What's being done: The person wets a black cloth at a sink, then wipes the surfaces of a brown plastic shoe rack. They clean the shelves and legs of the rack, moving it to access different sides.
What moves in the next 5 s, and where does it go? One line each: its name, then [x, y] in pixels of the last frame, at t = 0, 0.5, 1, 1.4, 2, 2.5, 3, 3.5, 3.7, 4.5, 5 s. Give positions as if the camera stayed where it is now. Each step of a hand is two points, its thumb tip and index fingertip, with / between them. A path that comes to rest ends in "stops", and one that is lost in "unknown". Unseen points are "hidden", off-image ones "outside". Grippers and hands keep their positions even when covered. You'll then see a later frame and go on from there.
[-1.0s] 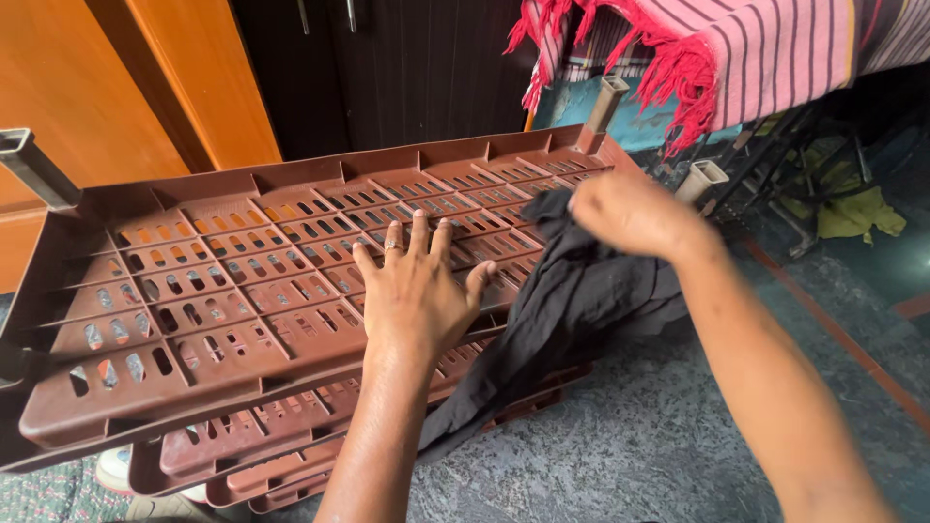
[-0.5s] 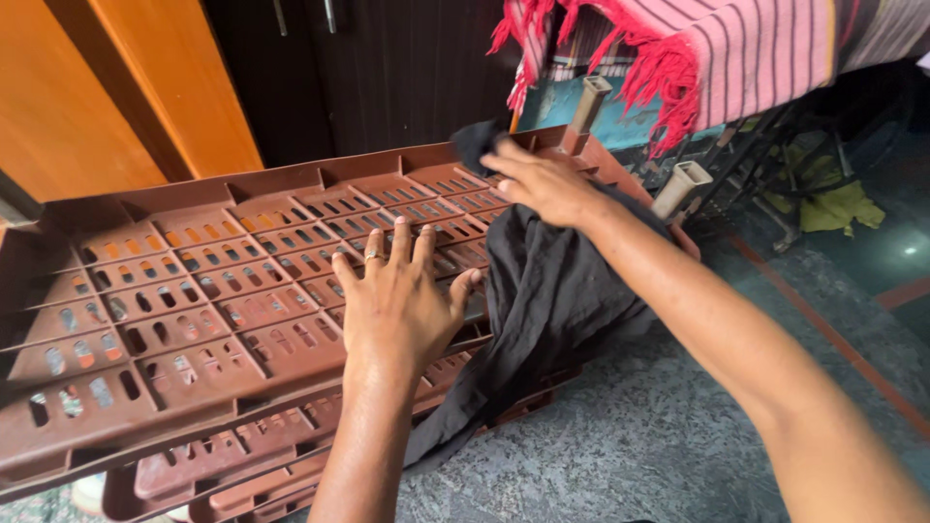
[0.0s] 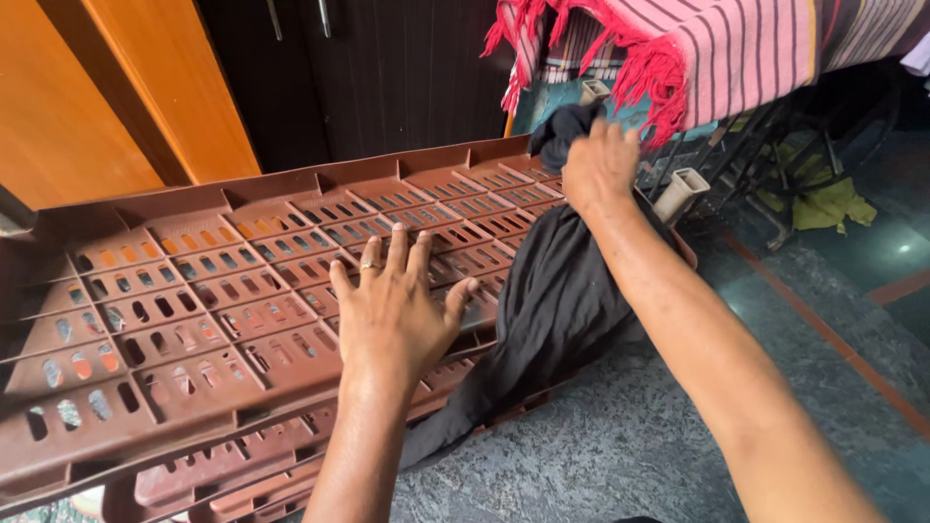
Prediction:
black cloth: [564, 283] [555, 282] [564, 277] [555, 302] [521, 341] [515, 363] [531, 342] [538, 307] [535, 314] [478, 307] [484, 317]
left hand: [470, 282]/[418, 224] [466, 268]/[412, 223] [469, 266]/[415, 216] [461, 269]/[412, 221] [435, 263]/[402, 225] [405, 264]/[396, 223] [397, 266]/[384, 219] [272, 281]/[244, 248] [276, 284]/[254, 260] [249, 292]/[240, 270] [176, 257]/[190, 270]
right hand: [564, 163]/[584, 148] [532, 184]/[565, 168] [534, 178]/[546, 151] [581, 227]/[578, 191] [520, 238]/[518, 224] [533, 277]/[528, 258] [442, 293]/[450, 223] [520, 192]/[504, 190] [384, 285]/[380, 243] [335, 266]/[342, 267] [309, 312]/[307, 317]

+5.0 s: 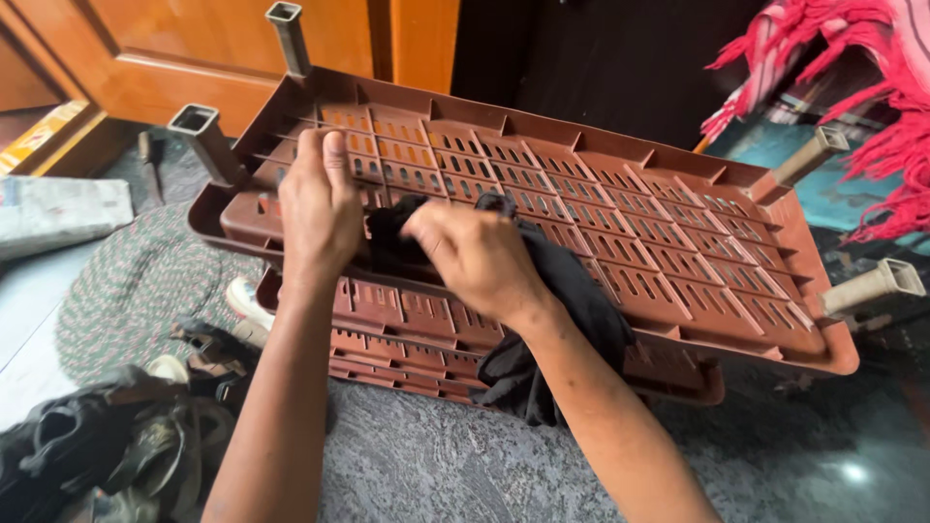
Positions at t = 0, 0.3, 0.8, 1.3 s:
black cloth: [559, 298] [525, 297] [526, 292] [416, 306]
left hand: [333, 129]/[336, 145] [349, 149]/[336, 153] [326, 146]/[353, 141] [264, 130]/[295, 142]
right hand: [412, 221]/[407, 227] [358, 256]/[361, 216] [352, 241]/[362, 213] [324, 179]/[325, 189]

